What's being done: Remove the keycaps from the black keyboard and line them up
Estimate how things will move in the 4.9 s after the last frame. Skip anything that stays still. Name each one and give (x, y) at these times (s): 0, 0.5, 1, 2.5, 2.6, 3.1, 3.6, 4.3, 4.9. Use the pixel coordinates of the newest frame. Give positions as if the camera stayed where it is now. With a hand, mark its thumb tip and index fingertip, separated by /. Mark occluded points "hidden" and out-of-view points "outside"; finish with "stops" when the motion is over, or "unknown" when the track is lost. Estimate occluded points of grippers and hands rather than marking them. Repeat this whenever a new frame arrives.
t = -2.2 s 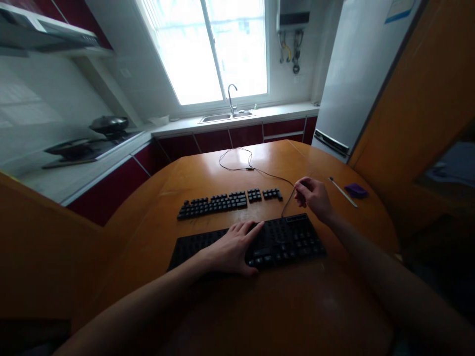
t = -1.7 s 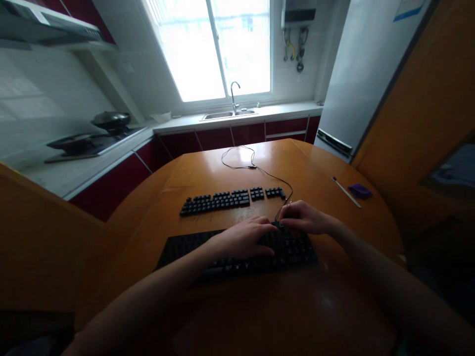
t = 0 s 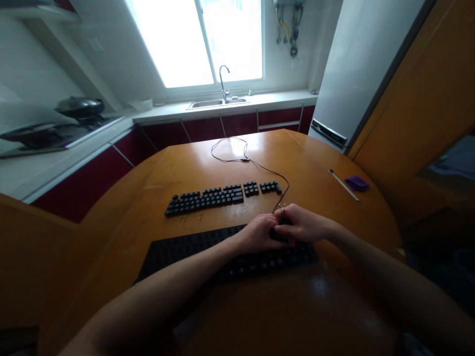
wire keycap puller with black handle: (281, 218) (292, 200) (290, 193) (312, 175) (313, 175) (296, 207) (292, 234) (291, 221) (293, 198)
black keycap: hidden (276, 219) (276, 209) (262, 192) (263, 193) (266, 194) stops
left hand: (290, 247)/(291, 245) (289, 227)/(287, 222) (278, 213)/(283, 209) (265, 197)/(261, 188) (265, 196)/(261, 188) (280, 220)/(280, 219) (294, 255)/(288, 241) (296, 244)/(293, 238) (280, 215)/(280, 206)
right hand: (275, 234)/(280, 235) (281, 210)/(285, 213) (278, 197)/(280, 205) (302, 167)/(298, 181) (301, 168)/(298, 181) (290, 224)/(290, 229) (296, 245)/(291, 253) (285, 229)/(289, 231) (280, 204)/(282, 212)

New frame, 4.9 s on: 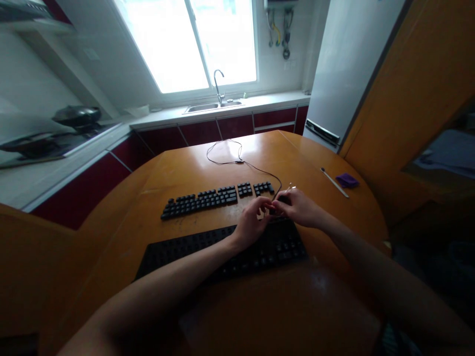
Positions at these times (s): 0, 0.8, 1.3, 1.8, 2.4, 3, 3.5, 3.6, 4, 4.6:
wire keycap puller with black handle: (283, 198) (282, 196) (283, 197) (284, 194) (295, 181) (298, 178) (299, 177) (299, 178) (293, 205) (288, 228)
black keycap: (269, 212) (272, 211) (274, 213) (274, 211) (262, 195) stops
left hand: (272, 215)/(272, 206) (274, 217)/(279, 215) (276, 220)/(277, 217) (276, 222)/(279, 217) (266, 196)/(264, 194) (263, 196)/(259, 188) (262, 195)/(258, 188) (262, 195)/(257, 187) (271, 206)/(270, 203) (292, 248)/(286, 239)
right hand: (271, 204)/(273, 211) (273, 203)/(281, 211) (275, 204)/(278, 212) (275, 201)/(278, 211) (282, 183)/(284, 193) (287, 179)/(286, 190) (287, 178)/(288, 189) (286, 184)/(290, 192) (290, 222)/(288, 224) (290, 240)/(288, 244)

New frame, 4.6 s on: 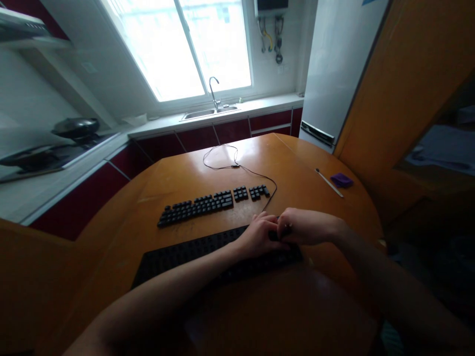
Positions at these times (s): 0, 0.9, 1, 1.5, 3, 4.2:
wire keycap puller with black handle: (284, 230) (284, 205) (283, 198) (282, 197) (294, 181) (295, 176)
black keycap: hidden (280, 221) (274, 216) (269, 210) (263, 196) (261, 197)
left hand: (289, 250)/(283, 242) (283, 229)/(283, 222) (275, 219)/(274, 212) (271, 218)/(276, 212) (265, 197)/(262, 188) (131, 242)/(135, 237)
right hand: (286, 242)/(284, 247) (275, 216)/(279, 218) (271, 206)/(274, 210) (267, 205)/(270, 210) (279, 180)/(281, 190) (281, 178)/(288, 180)

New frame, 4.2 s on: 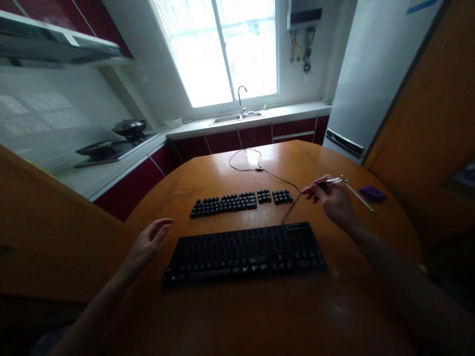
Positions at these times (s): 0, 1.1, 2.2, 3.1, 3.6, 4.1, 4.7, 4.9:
black keyboard: (245, 253) (280, 256) (275, 257) stops
wire keycap puller with black handle: (324, 183) (311, 189) (305, 195) (308, 193) (305, 196) (309, 192) (280, 210) (245, 231)
left hand: (171, 225)/(172, 222) (214, 242)/(214, 228) (202, 233)/(207, 225) (202, 233)/(207, 225) (202, 234)/(207, 226) (200, 233)/(208, 226) (206, 272)/(209, 266) (214, 283)/(218, 271)
right hand: (309, 183)/(315, 186) (299, 192)/(303, 195) (293, 200)/(300, 203) (295, 198)/(301, 201) (293, 201)/(300, 204) (297, 197)/(302, 200) (271, 219)/(275, 224) (238, 238)/(246, 247)

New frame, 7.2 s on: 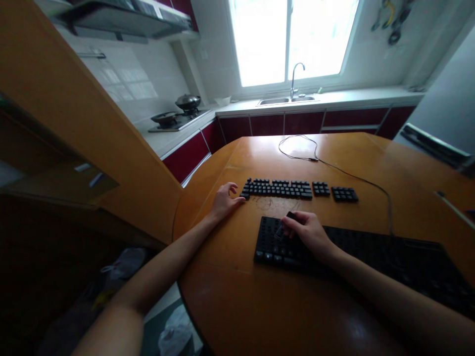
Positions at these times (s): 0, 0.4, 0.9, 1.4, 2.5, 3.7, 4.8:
wire keycap puller with black handle: (290, 216) (291, 215) (290, 215) (287, 222) (280, 227) (293, 211) (294, 212)
black keycap: hidden hidden hidden hidden hidden (281, 219) (253, 200)
right hand: (282, 218)/(285, 226) (281, 218)/(285, 226) (281, 218)/(285, 226) (279, 225)/(284, 235) (276, 231)/(279, 240) (288, 214)/(289, 222) (287, 213)/(286, 223)

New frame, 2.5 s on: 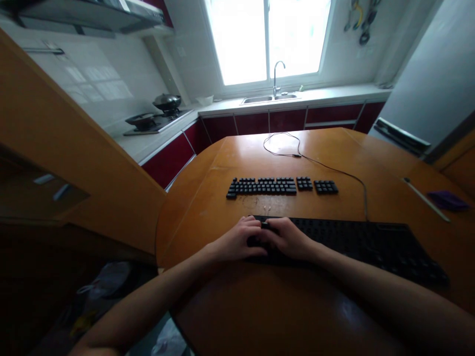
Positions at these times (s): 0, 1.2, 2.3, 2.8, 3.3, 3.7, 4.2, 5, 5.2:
wire keycap puller with black handle: (265, 225) (277, 208) stops
black keycap: hidden (266, 217) (240, 201) (239, 197) stops
right hand: (262, 229)/(265, 238) (272, 211)/(274, 219) stops

